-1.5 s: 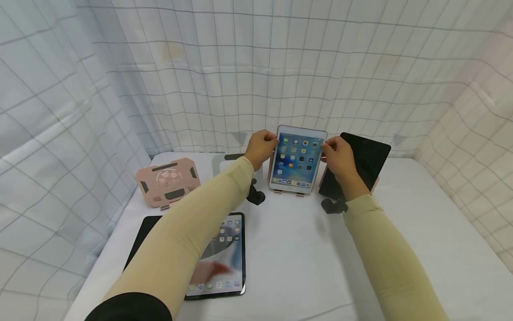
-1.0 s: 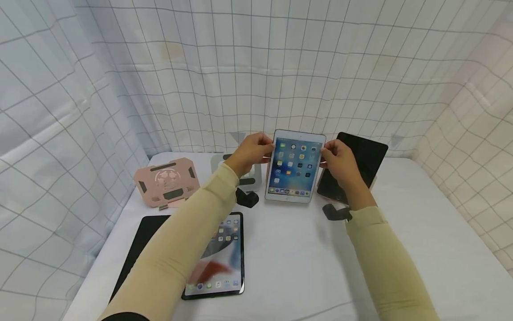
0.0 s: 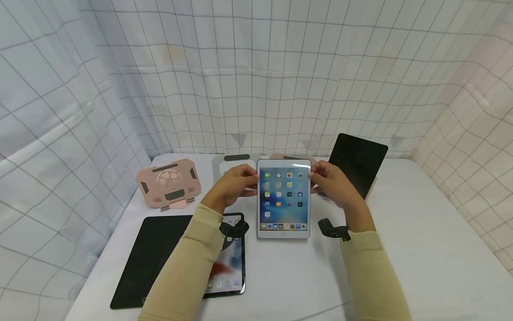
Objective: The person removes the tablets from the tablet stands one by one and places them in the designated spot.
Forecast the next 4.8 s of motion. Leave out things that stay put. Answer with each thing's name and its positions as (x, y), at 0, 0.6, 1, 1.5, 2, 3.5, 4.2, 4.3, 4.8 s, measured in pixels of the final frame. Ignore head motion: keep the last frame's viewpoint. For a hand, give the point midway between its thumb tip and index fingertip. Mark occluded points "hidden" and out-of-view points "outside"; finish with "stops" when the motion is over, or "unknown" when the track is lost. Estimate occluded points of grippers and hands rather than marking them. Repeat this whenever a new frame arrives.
white tablet with blue home screen: (284, 199) (278, 215) (277, 220) (278, 227) (280, 233) (274, 242) stops
left hand: (251, 177) (244, 192) (243, 195) (242, 202) (243, 208) (239, 218) (238, 221) stops
right hand: (301, 174) (294, 187) (293, 191) (294, 197) (293, 201) (286, 213) (285, 218) stops

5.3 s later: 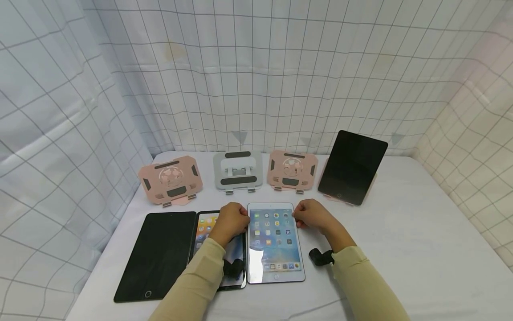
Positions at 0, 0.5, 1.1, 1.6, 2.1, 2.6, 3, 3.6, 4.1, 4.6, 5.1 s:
white tablet with blue home screen: (273, 243) (275, 244) (275, 245) (278, 247) (286, 242) stops
left hand: (239, 219) (239, 219) (239, 219) (240, 219) (255, 209) (276, 190) (298, 179) (319, 157) (326, 150) stops
right hand: (286, 215) (286, 215) (285, 216) (285, 216) (299, 207) (344, 193) (368, 182) (378, 168) (376, 160) stops

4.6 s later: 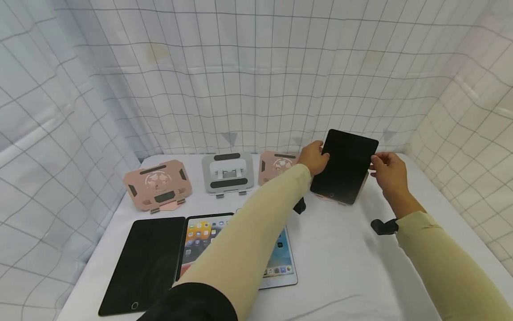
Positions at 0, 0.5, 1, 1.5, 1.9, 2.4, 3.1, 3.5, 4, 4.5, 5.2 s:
black tablet with dark screen: (345, 166) (345, 166) (347, 169) (347, 170) (346, 175) (339, 188) (326, 206) (318, 213) (320, 226) (323, 234) (322, 237)
left hand: (316, 147) (316, 149) (316, 149) (317, 153) (315, 157) (306, 169) (288, 187) (280, 193) (282, 206) (285, 211) (286, 213)
right hand: (364, 155) (364, 158) (366, 162) (366, 164) (368, 166) (362, 176) (351, 191) (343, 196) (342, 204) (341, 207) (333, 211)

